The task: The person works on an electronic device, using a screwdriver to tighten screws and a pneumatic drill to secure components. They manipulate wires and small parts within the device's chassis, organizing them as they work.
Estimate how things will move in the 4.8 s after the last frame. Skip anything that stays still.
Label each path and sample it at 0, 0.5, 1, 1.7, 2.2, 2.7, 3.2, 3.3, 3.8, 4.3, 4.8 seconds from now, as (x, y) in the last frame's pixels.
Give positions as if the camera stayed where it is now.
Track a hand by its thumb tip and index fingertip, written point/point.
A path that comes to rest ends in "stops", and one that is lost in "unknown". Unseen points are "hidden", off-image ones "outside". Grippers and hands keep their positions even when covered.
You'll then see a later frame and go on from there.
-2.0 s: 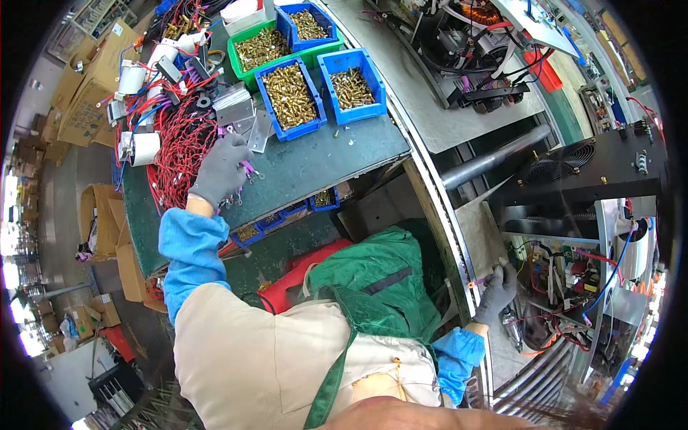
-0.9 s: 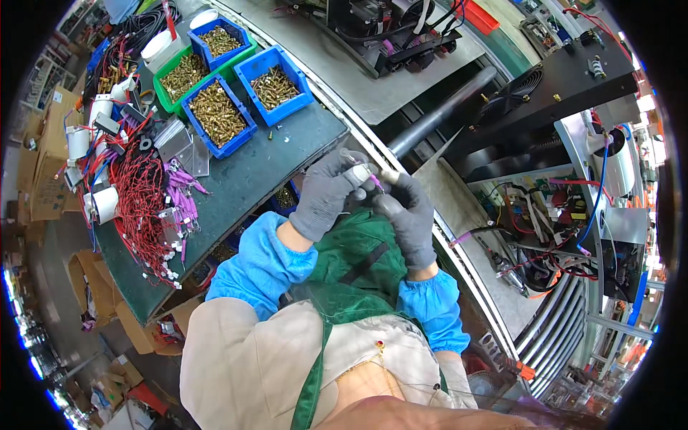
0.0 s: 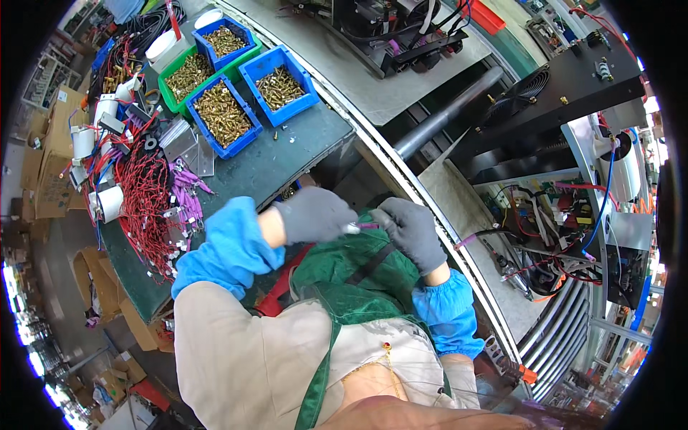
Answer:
short purple-sleeved jumper wire: (367, 226) (392, 212) (413, 218) (433, 238) (466, 258) (462, 258) (448, 234) (446, 235) (434, 223) (445, 223) hidden
left hand: (346, 237)/(345, 223) (226, 102)/(219, 88) (209, 98)/(214, 94) (313, 118)/(319, 109) (465, 218)/(468, 210) (282, 89)/(284, 71) (410, 205)/(414, 188) (443, 225)/(444, 218) (433, 209)/(433, 211) (438, 220)/(439, 216) (460, 238)/(460, 235)
right hand: (376, 213)/(387, 214) (410, 207)/(410, 211) (434, 216)/(429, 221) (453, 240)/(447, 242) (484, 266)/(477, 265) (482, 264)/(473, 264) (470, 237)/(461, 239) (467, 235)/(457, 238) (466, 219)/(467, 214) (457, 224)/(460, 217) (464, 233)/(464, 232)

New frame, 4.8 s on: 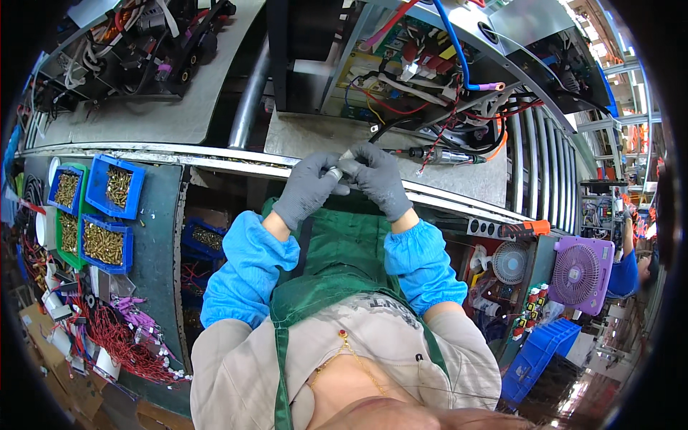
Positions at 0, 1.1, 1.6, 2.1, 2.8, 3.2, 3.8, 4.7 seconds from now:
short purple-sleeved jumper wire: hidden (343, 170) (371, 143) (370, 141) (364, 151) (356, 145) (331, 164) (343, 170)
black cable with purple-sleeved lug: (375, 137) (357, 164) (357, 169) (354, 169) (355, 171) (356, 163) (364, 139) (359, 136)
left hand: (343, 171)/(344, 167) (338, 156)/(336, 156) (361, 141)/(367, 131) (357, 126)/(362, 127) (357, 135)/(362, 134) (353, 124)/(361, 127) (325, 136)/(338, 143) (344, 152)/(346, 153)
right hand: (343, 163)/(346, 161) (370, 136)/(377, 125) (392, 146)/(391, 135) (391, 131)/(392, 122) (388, 135)/(389, 121) (386, 124)/(393, 115) (373, 144)/(368, 135) (357, 151)/(357, 144)

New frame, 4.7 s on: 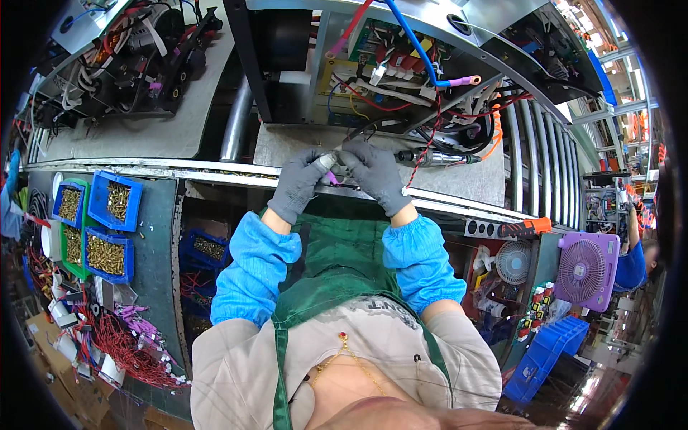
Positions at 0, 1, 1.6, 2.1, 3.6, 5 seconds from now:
short purple-sleeved jumper wire: (331, 177) (334, 153) hidden hidden (322, 143) hidden
black cable with purple-sleeved lug: (346, 143) (347, 148) (355, 138) (358, 134) hidden hidden
left hand: (331, 159)/(334, 160) (328, 136)/(330, 135) (338, 140)/(333, 136) (342, 142)/(336, 134) (319, 128)/(320, 121) (348, 117)/(343, 106)
right hand: (344, 158)/(344, 150) (350, 153)/(353, 137) (387, 139)/(375, 130) (393, 143)/(375, 131) (371, 129)/(371, 114) (365, 128)/(362, 120)

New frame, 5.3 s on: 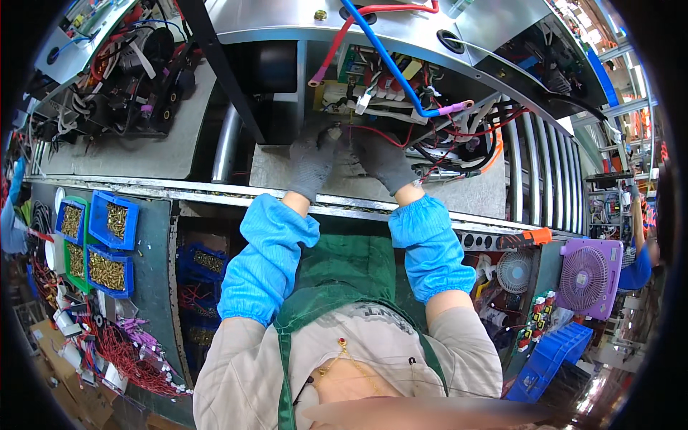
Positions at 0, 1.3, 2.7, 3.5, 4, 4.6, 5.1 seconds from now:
pneumatic screwdriver with orange coiled hose: (436, 171) (436, 171) (436, 171) (436, 171) (436, 171) (437, 179) (419, 235)
left hand: (336, 131)/(330, 122) (340, 132)/(340, 122) (341, 126)/(338, 120) (347, 121)/(343, 118) (347, 126)/(340, 120) stops
right hand: (356, 145)/(352, 135) (361, 129)/(366, 122) (346, 117)/(355, 114) (344, 117)/(355, 116) (357, 150)/(365, 140) (435, 190)/(440, 167) (426, 243)/(414, 236)

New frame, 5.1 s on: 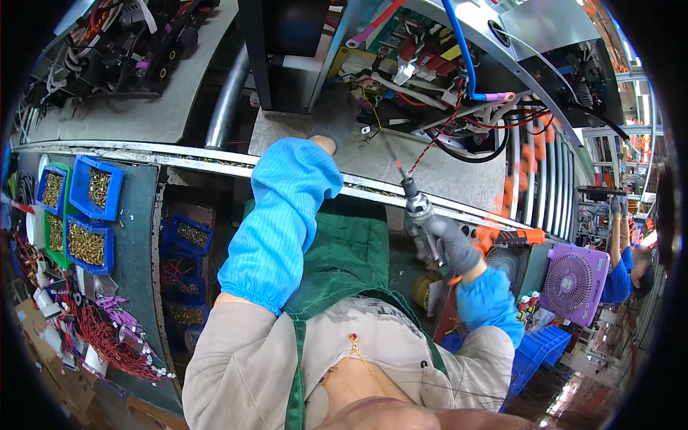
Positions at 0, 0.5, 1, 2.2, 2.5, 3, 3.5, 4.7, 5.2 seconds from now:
pneumatic screwdriver with orange coiled hose: (423, 220) (375, 198) (377, 194) (360, 191) stops
left hand: (352, 99)/(345, 94) (353, 99)/(347, 95) (355, 100)/(347, 97) (354, 102)/(348, 101) (356, 99)/(352, 100) (358, 93)/(359, 97) (355, 84)/(363, 90) (382, 86)/(377, 87) (374, 85)/(373, 91)
right hand: (428, 229)/(414, 221) (372, 209)/(386, 159) (381, 202)/(385, 155) (372, 195)/(374, 154) (374, 195)/(373, 154) (358, 196)/(370, 156) (360, 194)/(370, 153) (354, 192)/(365, 156) (364, 193)/(364, 153)

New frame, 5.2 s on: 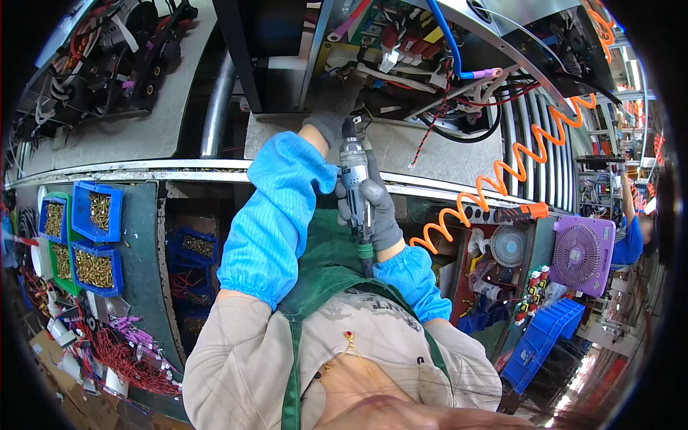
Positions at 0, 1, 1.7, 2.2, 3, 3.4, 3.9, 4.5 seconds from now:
pneumatic screwdriver with orange coiled hose: (355, 181) (428, 166) (462, 168) stops
left hand: (362, 76)/(362, 82) (335, 103)/(336, 95) (350, 96)/(349, 94) (336, 92)/(332, 85) (346, 120)/(344, 93) (344, 118)/(339, 103) (342, 117)/(343, 105) (341, 110)/(334, 93)
right hand: (364, 185)/(359, 144) (430, 173)/(423, 152) (421, 331)/(423, 327) (442, 347)/(441, 342) (375, 117)/(371, 101) (378, 114)/(372, 102) (378, 114)/(374, 109) (401, 138)/(402, 123)

